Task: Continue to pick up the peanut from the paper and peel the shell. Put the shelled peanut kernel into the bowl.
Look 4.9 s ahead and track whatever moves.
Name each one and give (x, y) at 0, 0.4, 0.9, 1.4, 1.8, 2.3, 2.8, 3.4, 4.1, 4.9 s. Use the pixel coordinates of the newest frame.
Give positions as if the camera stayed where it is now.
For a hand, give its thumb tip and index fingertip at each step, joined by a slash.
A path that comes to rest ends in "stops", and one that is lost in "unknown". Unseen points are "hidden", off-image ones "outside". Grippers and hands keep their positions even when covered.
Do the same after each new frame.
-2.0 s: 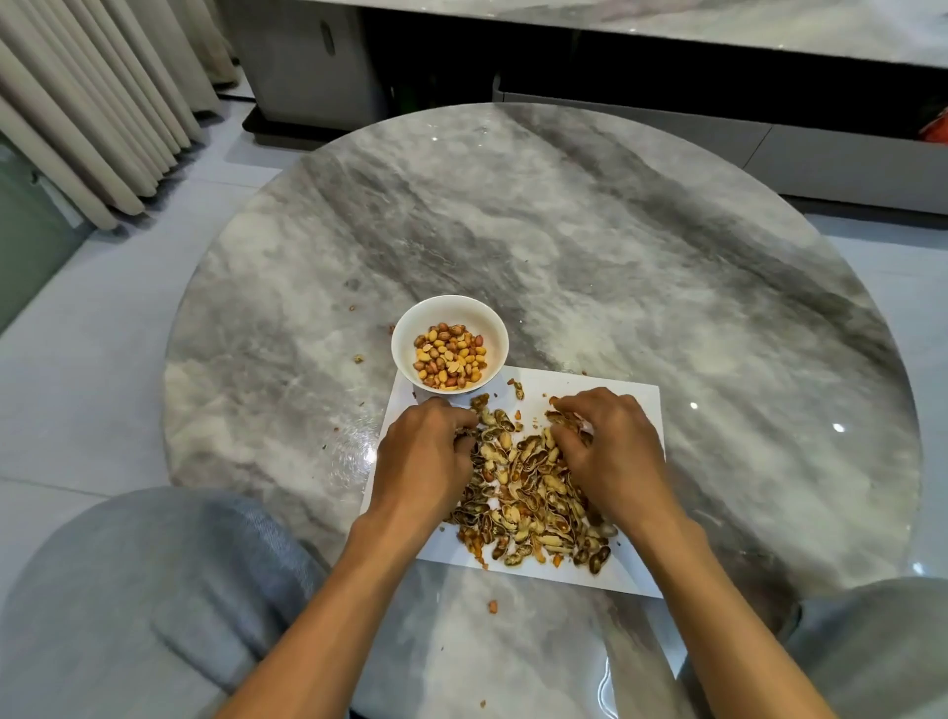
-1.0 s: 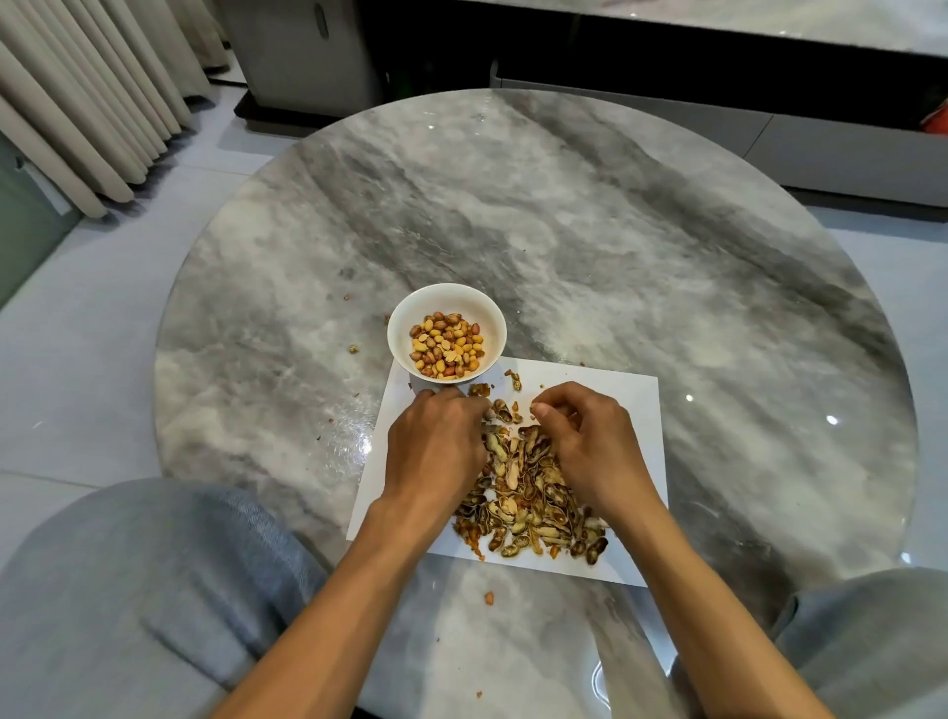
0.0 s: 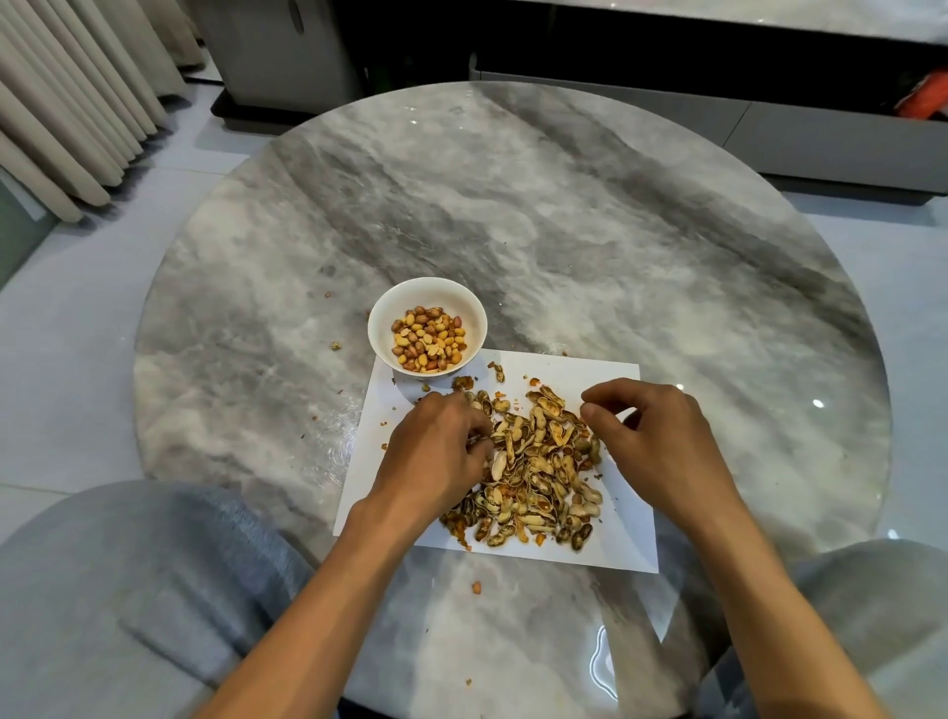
pile of peanut shells and pods: (527, 468) (528, 465) (500, 457) (512, 453) (509, 453) (487, 456) (509, 447) (514, 449) (523, 448) (504, 414)
left hand: (492, 435)/(491, 425) (538, 514)/(529, 440) (481, 607)/(465, 599) (459, 447)/(453, 438) (428, 443)/(447, 394) (387, 446)/(401, 417) (472, 477)/(474, 456) (467, 445)/(471, 429) (491, 471)/(498, 449) (530, 450)/(537, 421)
right hand: (588, 400)/(582, 394) (560, 464)/(579, 451) (553, 540)/(556, 551) (598, 444)/(586, 433) (596, 431)/(573, 393) (513, 386)/(493, 369) (565, 471)/(554, 443) (588, 432)/(582, 436) (565, 471)/(561, 478) (538, 435)/(530, 465)

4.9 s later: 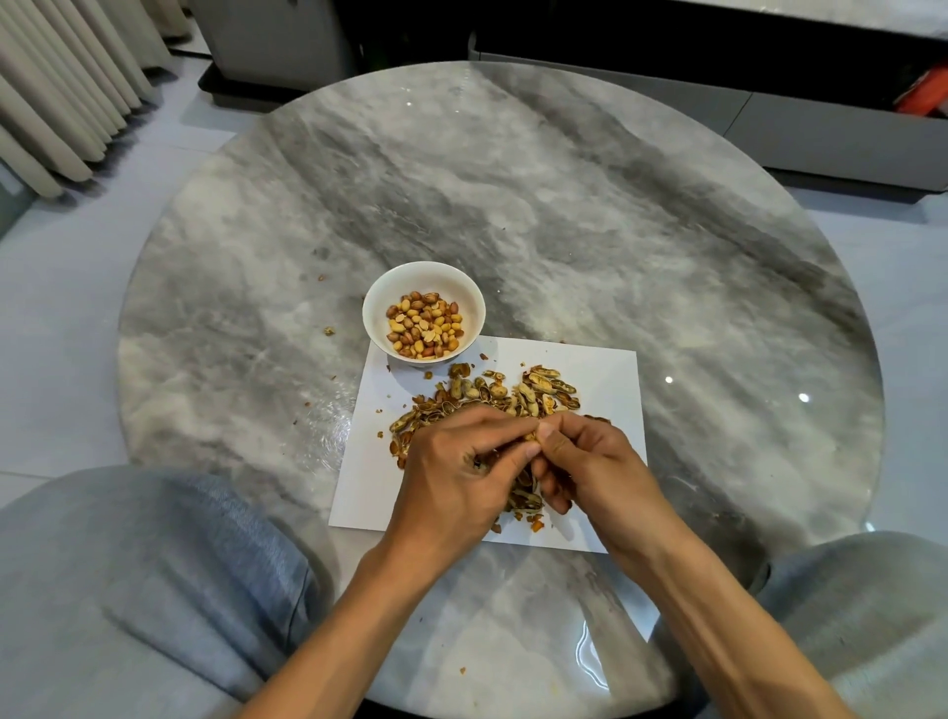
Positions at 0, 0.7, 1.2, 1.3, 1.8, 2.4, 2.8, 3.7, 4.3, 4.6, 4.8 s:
pile of peanut shells and pods: (496, 408) (496, 408) (496, 408) (496, 408) (496, 408) (524, 441) (519, 439) (510, 437) (524, 444) stops
left hand: (529, 440)/(538, 410) (529, 431)/(533, 421) (515, 430)/(515, 423) (519, 439)/(523, 422) (481, 408)/(478, 395) (514, 446)/(519, 427) (497, 436)/(492, 431) (495, 426)/(494, 430) (482, 449)/(490, 435) (486, 439)/(491, 435) (480, 435)/(489, 431)
right hand: (537, 424)/(529, 454) (533, 418)/(498, 433) (515, 433)/(499, 420) (517, 435)/(506, 425) (538, 427)/(539, 417) (551, 449)/(537, 431) (547, 434)/(544, 417) (520, 459)/(519, 439) (608, 478)/(601, 467) (587, 477)/(601, 468) (565, 463)/(581, 455)

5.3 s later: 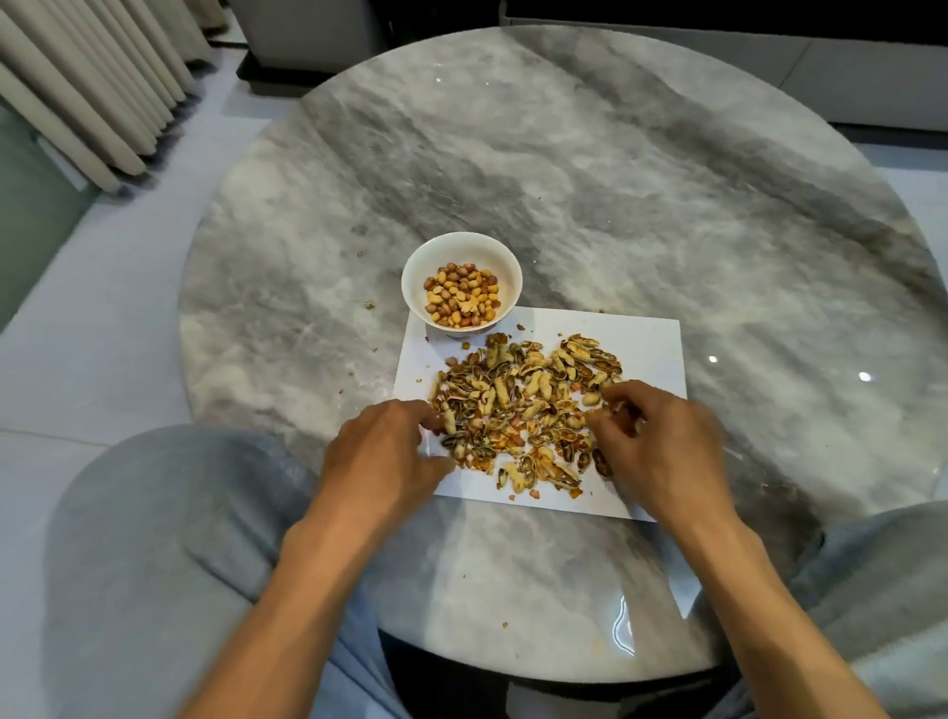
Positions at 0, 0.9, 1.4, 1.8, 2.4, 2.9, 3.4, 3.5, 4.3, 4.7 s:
pile of peanut shells and pods: (523, 408) (506, 402) (534, 406) (531, 415) (544, 403) stops
left hand: (456, 443)/(446, 418) (467, 410)/(480, 401) (517, 391)/(515, 372) (511, 390)/(515, 376) (546, 360)/(552, 326) (543, 363)/(550, 342) (543, 363)/(544, 339) (538, 364)/(539, 334) (551, 365)/(548, 339) (547, 368)/(553, 345)
right hand: (587, 411)/(593, 395) (533, 395)/(531, 377) (558, 402)/(550, 384) (528, 354)/(534, 350) (559, 352)/(537, 354) (550, 356)/(541, 351) (563, 356)/(550, 357) (572, 352)/(558, 351) (556, 351)/(551, 346) (561, 368)/(551, 357)

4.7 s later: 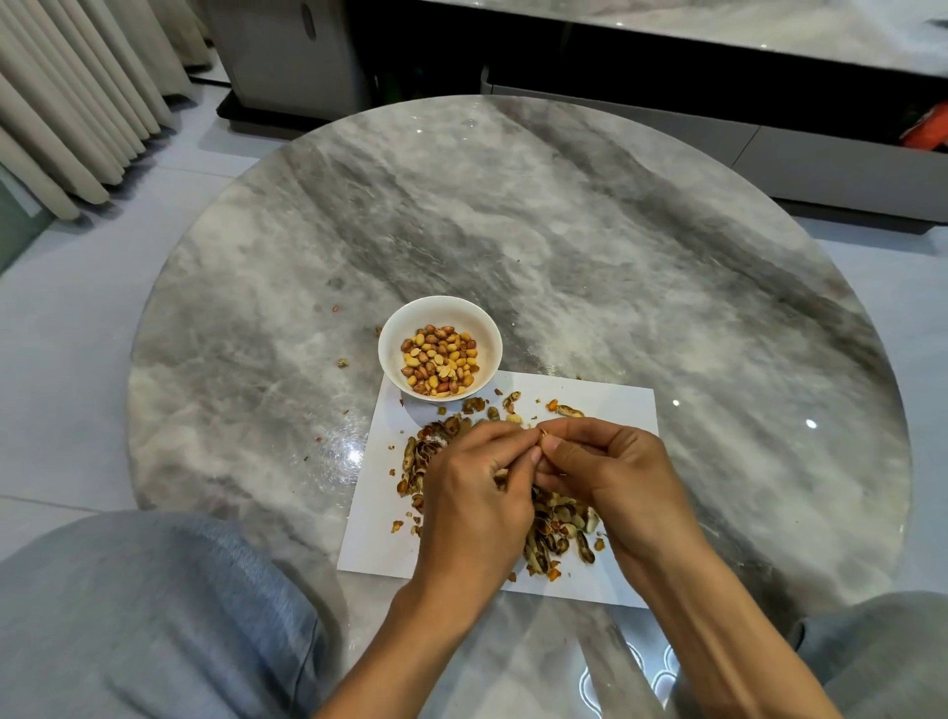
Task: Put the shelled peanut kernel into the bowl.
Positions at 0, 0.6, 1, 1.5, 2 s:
left hand: (529, 445)/(535, 421) (540, 451)/(550, 436) (533, 439)/(539, 414) (513, 425)/(522, 401) (532, 435)/(541, 404)
right hand: (543, 445)/(534, 434) (554, 449)/(533, 441) (553, 428)/(537, 424) (530, 416)/(514, 416) (537, 435)/(531, 427)

